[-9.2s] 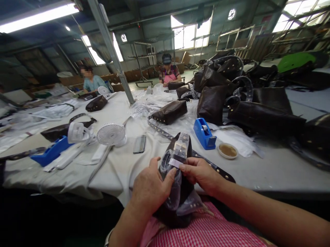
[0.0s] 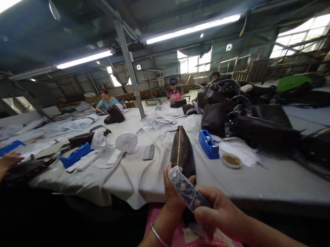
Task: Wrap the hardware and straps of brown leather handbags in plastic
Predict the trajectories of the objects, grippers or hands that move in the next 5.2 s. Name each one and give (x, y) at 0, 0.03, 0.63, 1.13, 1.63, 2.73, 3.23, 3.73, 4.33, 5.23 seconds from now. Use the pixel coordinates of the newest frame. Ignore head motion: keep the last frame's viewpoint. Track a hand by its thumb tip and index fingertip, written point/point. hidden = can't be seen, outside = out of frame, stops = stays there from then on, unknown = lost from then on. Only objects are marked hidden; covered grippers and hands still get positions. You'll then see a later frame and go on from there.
brown leather handbag with gold zipper and studded strap: (183, 156) (182, 156) (169, 168) (159, 163) (176, 162) (177, 165) (178, 174) (184, 182) (183, 182) (190, 165)
left hand: (190, 180)/(176, 166) (189, 177)/(175, 165) (164, 154)/(161, 144) (151, 133)/(158, 117) (172, 131)/(173, 125) (168, 134)/(166, 132) (166, 140)/(171, 149) (172, 150)/(178, 138) (175, 142)/(182, 138) (180, 199)/(180, 206)
right hand: (195, 216)/(194, 213) (194, 216)/(192, 212) (200, 186)/(194, 162) (208, 164)/(203, 176) (186, 136)/(187, 139) (185, 144)/(186, 151) unknown

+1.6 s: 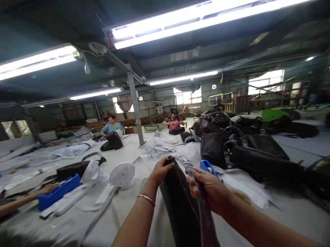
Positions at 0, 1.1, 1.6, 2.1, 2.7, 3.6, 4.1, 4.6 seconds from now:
brown leather handbag with gold zipper and studded strap: (180, 202) (182, 206) (185, 219) (192, 231) (191, 230) (196, 206) (187, 203) (188, 195)
left hand: (175, 164)/(176, 157) (171, 167)/(169, 165) (171, 176)/(176, 185) (176, 187)/(182, 173) (178, 177)/(185, 172) outside (167, 227)/(169, 237) (167, 228)/(169, 240)
right hand: (189, 172)/(191, 175) (189, 180)/(190, 189) unknown

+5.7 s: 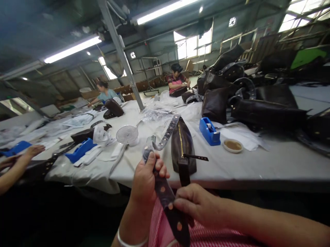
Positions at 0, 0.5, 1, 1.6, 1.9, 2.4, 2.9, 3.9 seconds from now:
brown leather handbag with gold zipper and studded strap: (183, 148) (183, 151) (182, 155) (175, 150) (179, 148) (182, 146) (182, 148) (184, 144)
right hand: (171, 205)/(182, 221) (177, 128)/(167, 139) (173, 122)/(174, 123) (167, 172)/(171, 193) (165, 184)/(165, 188) (172, 189)/(168, 191) (173, 195)/(167, 196) (193, 155)/(190, 154)

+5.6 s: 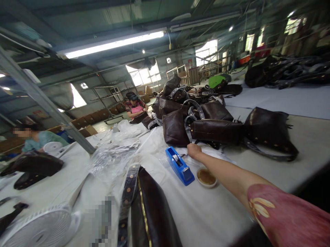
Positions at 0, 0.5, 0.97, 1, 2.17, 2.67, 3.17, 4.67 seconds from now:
brown leather handbag with gold zipper and studded strap: hidden hidden outside outside hidden hidden (154, 234) outside
small white wrapping sheet: hidden (187, 148) (165, 241) outside hidden hidden outside outside
right hand: (186, 152)/(188, 149) (186, 149)/(189, 150) outside outside (186, 152)/(188, 151) (183, 152)/(185, 149) (209, 185)/(207, 184) outside

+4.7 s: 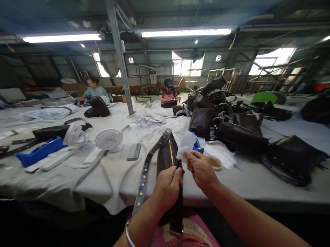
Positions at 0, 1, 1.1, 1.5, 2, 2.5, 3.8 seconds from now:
small white wrapping sheet: (186, 144) (186, 155) (190, 153) (192, 152) (195, 153) (190, 160) hidden
left hand: (181, 169)/(182, 183) (180, 176)/(182, 185) (179, 177)/(181, 186) (178, 178)/(180, 188) (177, 179)/(178, 187) (178, 183)/(181, 182) (170, 179)/(171, 182)
right hand: (185, 151)/(187, 157) (182, 166)/(183, 170) (186, 163)/(187, 167) (189, 160)/(193, 166) (188, 162)/(188, 163) (184, 169)/(186, 178) (173, 183)/(172, 185)

